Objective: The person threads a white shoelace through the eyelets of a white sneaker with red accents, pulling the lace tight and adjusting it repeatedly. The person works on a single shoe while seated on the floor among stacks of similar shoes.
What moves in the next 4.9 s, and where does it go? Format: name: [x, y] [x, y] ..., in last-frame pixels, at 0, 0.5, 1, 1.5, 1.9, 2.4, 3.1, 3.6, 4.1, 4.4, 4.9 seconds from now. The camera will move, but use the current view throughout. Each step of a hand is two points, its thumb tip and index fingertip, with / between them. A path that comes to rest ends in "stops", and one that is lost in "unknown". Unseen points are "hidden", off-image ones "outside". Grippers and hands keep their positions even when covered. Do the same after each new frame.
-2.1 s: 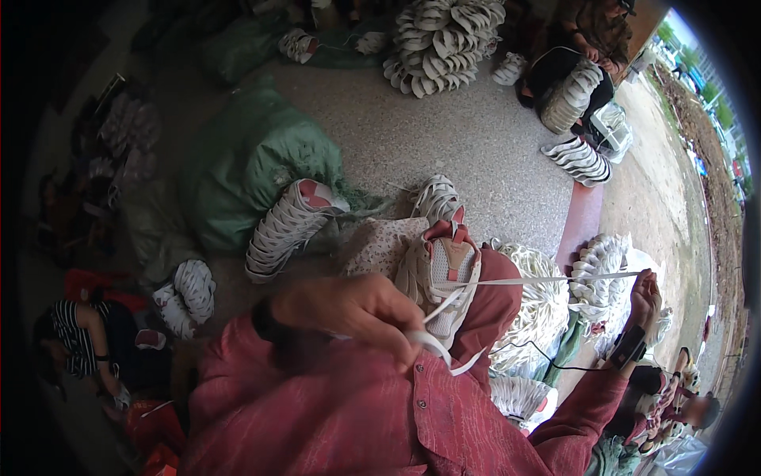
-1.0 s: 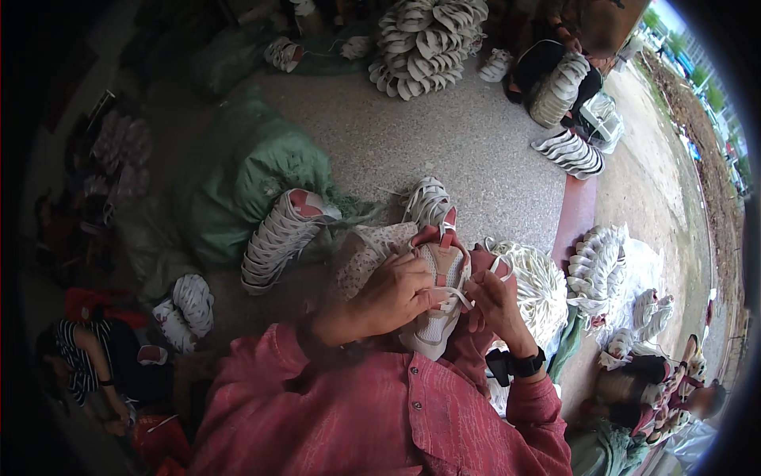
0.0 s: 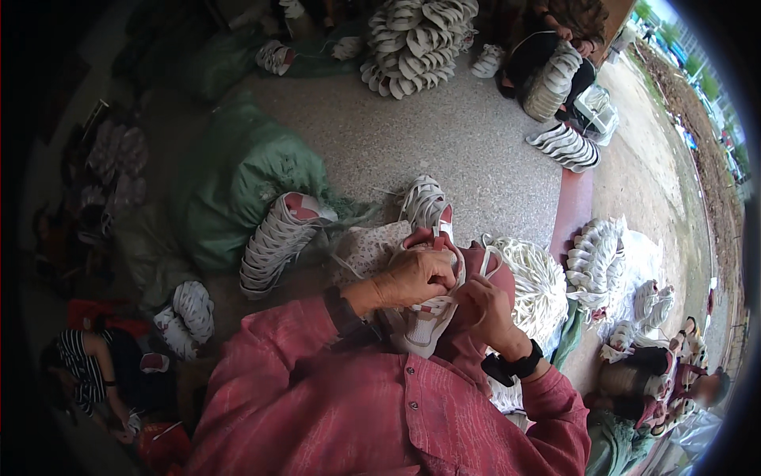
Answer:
white shoelace: [442, 300] [457, 299] [452, 299] [443, 302] [402, 265] [411, 294] [421, 292] [363, 306] [379, 315] [373, 307] [376, 286]
left hand: [446, 289]/[449, 284] [447, 295]/[448, 288] [447, 296]/[449, 288] [439, 274]/[432, 270] [235, 166]/[230, 162] [388, 305]/[374, 294] [210, 217]/[219, 208] [62, 335]/[78, 351] [85, 423]/[75, 412] [44, 339]/[65, 377] [182, 195]/[184, 167]
right hand: [458, 302]/[461, 295] [473, 294]/[474, 275] [463, 303]/[466, 289] [463, 292]/[465, 283] [454, 277]/[453, 272] [443, 289]/[442, 278] [558, 286]/[562, 276] [451, 299]/[437, 295] [447, 290]/[438, 293] [444, 302]/[440, 294] [433, 303]/[434, 292]

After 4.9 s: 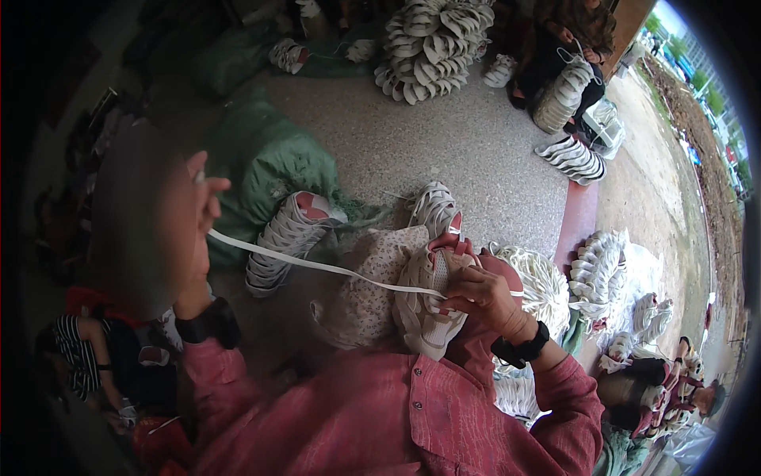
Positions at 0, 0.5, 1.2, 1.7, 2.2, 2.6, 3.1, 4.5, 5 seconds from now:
white shoelace: [398, 288] [429, 300] [425, 304] [428, 304] [428, 305] [460, 301] [466, 298] [442, 313] [451, 304]
left hand: [202, 186]/[204, 158] [419, 293]/[414, 295] [429, 280]/[433, 265] [423, 301]/[419, 282] [424, 305]/[420, 288] [453, 310]/[455, 285] [452, 299]/[465, 271] [436, 305]/[425, 302] [436, 311]/[434, 307]
right hand: [448, 307]/[449, 296] [448, 299]/[443, 290] [444, 292]/[442, 280] [435, 294]/[431, 283] [454, 287]/[444, 274] [487, 247]/[472, 255] [496, 238]/[489, 228] [464, 300]/[452, 296] [472, 303]/[460, 300]

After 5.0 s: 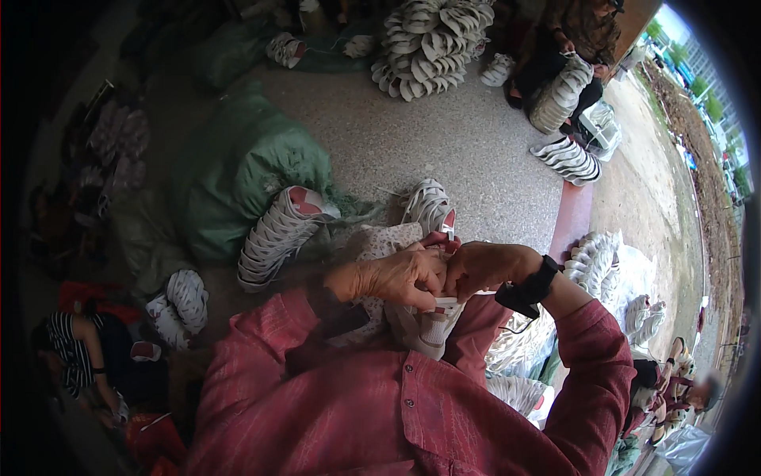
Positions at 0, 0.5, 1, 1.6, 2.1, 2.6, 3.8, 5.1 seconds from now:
white shoelace: [445, 302] [452, 293] [459, 288] [449, 288] [441, 303] [432, 297] [427, 296] [437, 305]
left hand: [429, 308]/[427, 304] [413, 304]/[413, 291] [422, 312]/[436, 282] [414, 306]/[434, 274] [428, 306]/[450, 280] [421, 281]/[428, 271] [139, 221]/[147, 219] [432, 285]/[431, 281]
right hand: [466, 301]/[454, 298] [503, 246]/[492, 246] [618, 242]/[613, 230] [519, 241]/[507, 233] [445, 276]/[454, 265] [448, 266]/[451, 258] [618, 332]/[613, 331] [454, 301]/[451, 296]

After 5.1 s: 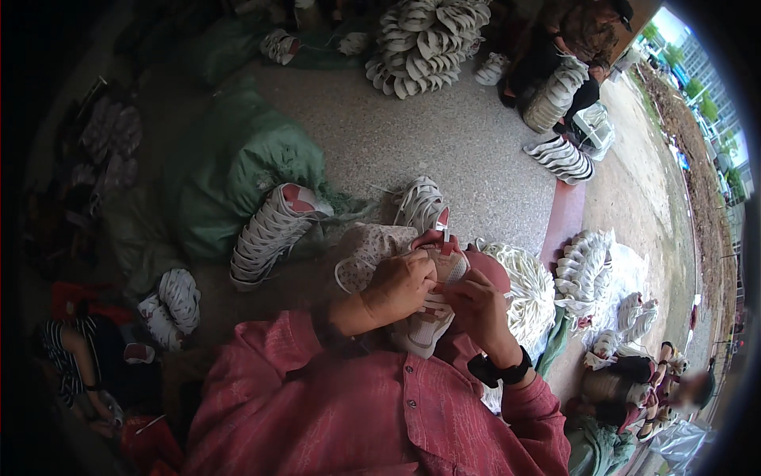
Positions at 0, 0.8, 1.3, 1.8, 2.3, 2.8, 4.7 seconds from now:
white shoelace: [434, 302] [430, 301] [430, 302] [439, 298] [462, 295] [448, 298] [434, 300]
left hand: [428, 282]/[427, 278] [431, 281]/[444, 240] [440, 285]/[448, 249] [439, 283]/[442, 260] [448, 274]/[440, 261] [440, 296]/[450, 255] [428, 294]/[448, 260]
right hand: [451, 298]/[448, 293] [455, 298]/[452, 289] [461, 305]/[459, 298] [480, 294]/[481, 289] [578, 288]/[571, 290] [480, 303]/[479, 291] [458, 298]/[458, 290]

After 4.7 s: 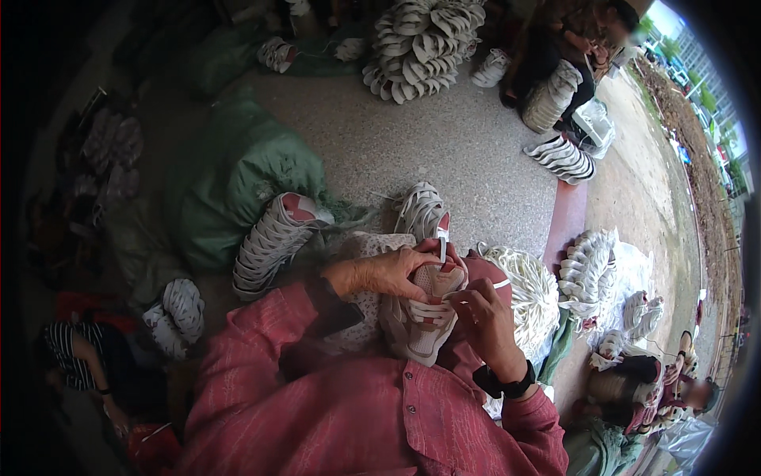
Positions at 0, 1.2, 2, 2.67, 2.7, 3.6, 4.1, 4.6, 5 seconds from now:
white shoelace: [433, 309] [438, 305] [431, 298] [435, 307] [434, 307] [434, 304] [439, 303] [457, 292] [451, 298]
left hand: [426, 304]/[447, 268] [427, 293]/[431, 280] [206, 247]/[201, 244] [424, 258]/[434, 244] [424, 257]/[436, 245] [444, 267]/[452, 249] [445, 278]/[455, 265] [445, 302]/[446, 294] [436, 308]/[437, 302]
right hand: [456, 307]/[457, 299] [470, 304]/[472, 297] [508, 301]/[515, 303] [452, 279]/[454, 265] [448, 279]/[452, 265] [469, 262]/[459, 259] [470, 276]/[471, 266] [476, 296]/[471, 286] [459, 300]/[453, 286]

